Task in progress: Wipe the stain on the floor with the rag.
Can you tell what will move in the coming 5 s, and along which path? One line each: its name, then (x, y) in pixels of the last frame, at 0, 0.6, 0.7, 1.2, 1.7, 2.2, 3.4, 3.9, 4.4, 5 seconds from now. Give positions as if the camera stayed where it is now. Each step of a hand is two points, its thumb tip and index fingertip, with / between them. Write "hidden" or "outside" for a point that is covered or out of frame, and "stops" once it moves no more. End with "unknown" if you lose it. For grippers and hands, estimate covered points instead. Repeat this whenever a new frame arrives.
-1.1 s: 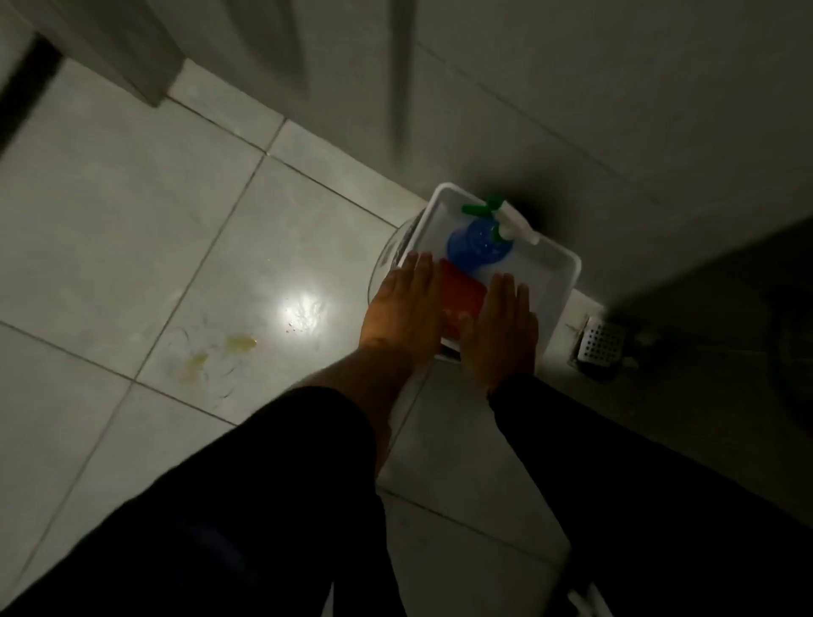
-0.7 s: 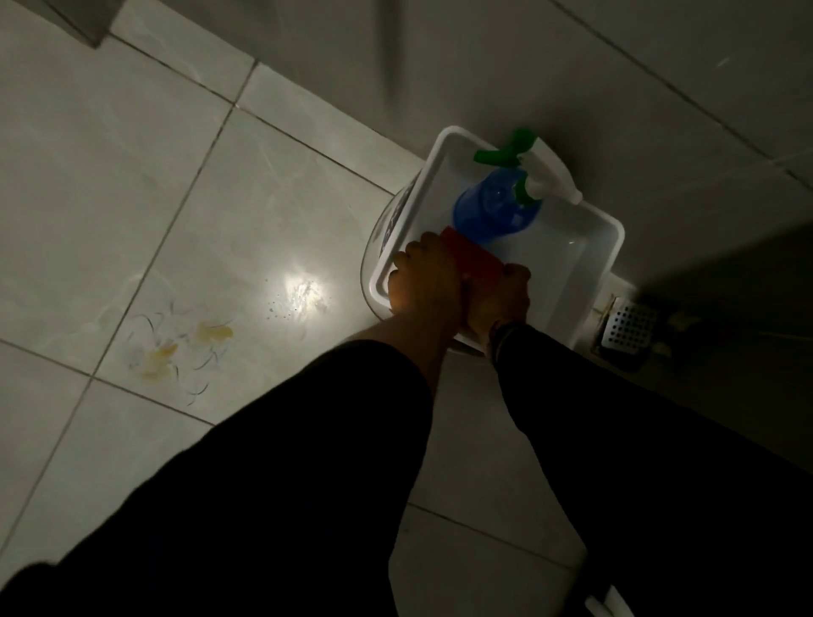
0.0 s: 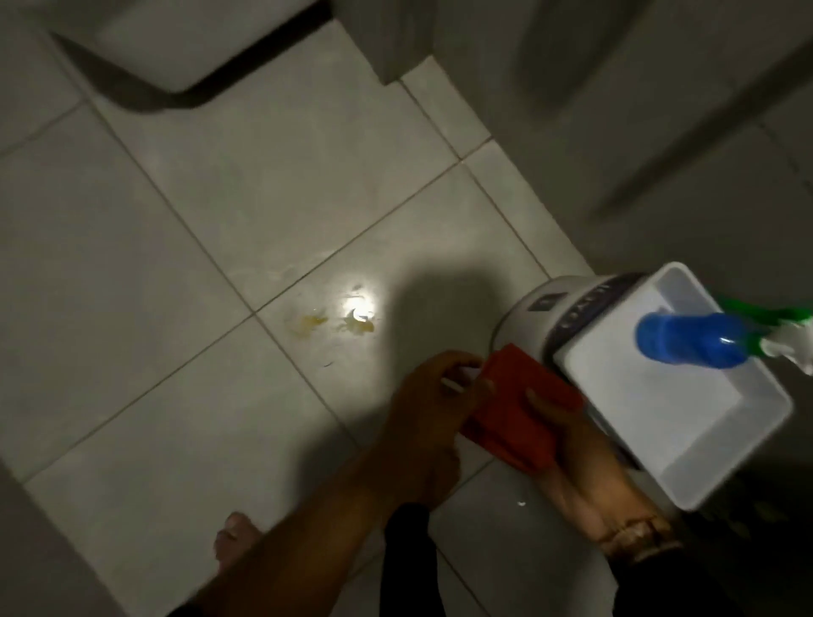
red rag: (518, 407) (342, 261) (327, 274) (243, 303) (274, 299) (362, 325) (361, 370) (256, 317) (310, 275) (309, 282)
left hand: (464, 377)/(462, 362) (260, 369)/(238, 345) (263, 373)/(239, 348) (255, 374)/(234, 351) stops
right hand: (517, 392)/(497, 371) (350, 280)/(351, 250) (336, 286)/(335, 251) (246, 332)/(242, 296) (268, 311)/(276, 277) (352, 324)/(374, 297) (360, 371)/(368, 344) (253, 337)/(242, 307) (302, 294)/(311, 262) (295, 298)/(305, 267)

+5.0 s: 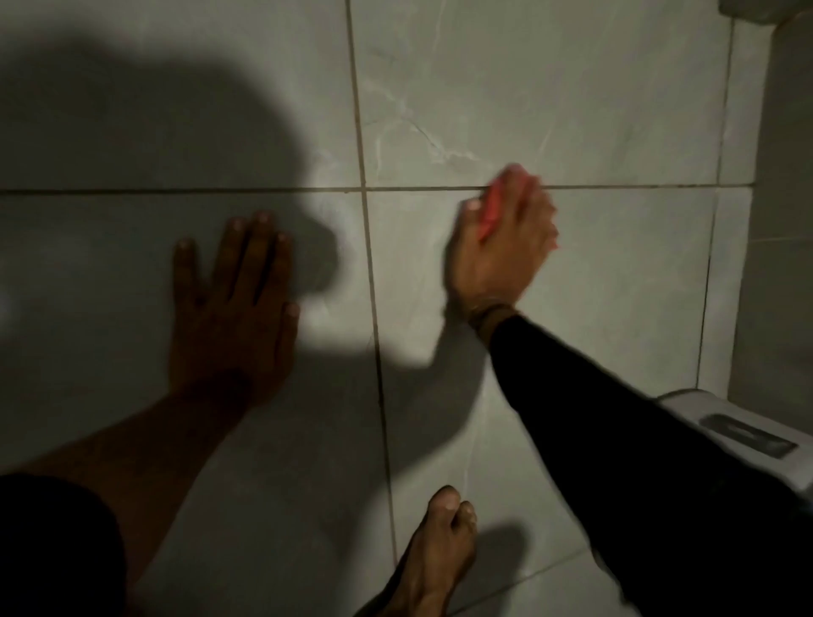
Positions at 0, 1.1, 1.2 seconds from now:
red rag: (508, 205) (543, 296) (536, 224)
right hand: (446, 212)/(491, 173) (518, 292)/(561, 272) (492, 213)/(535, 185)

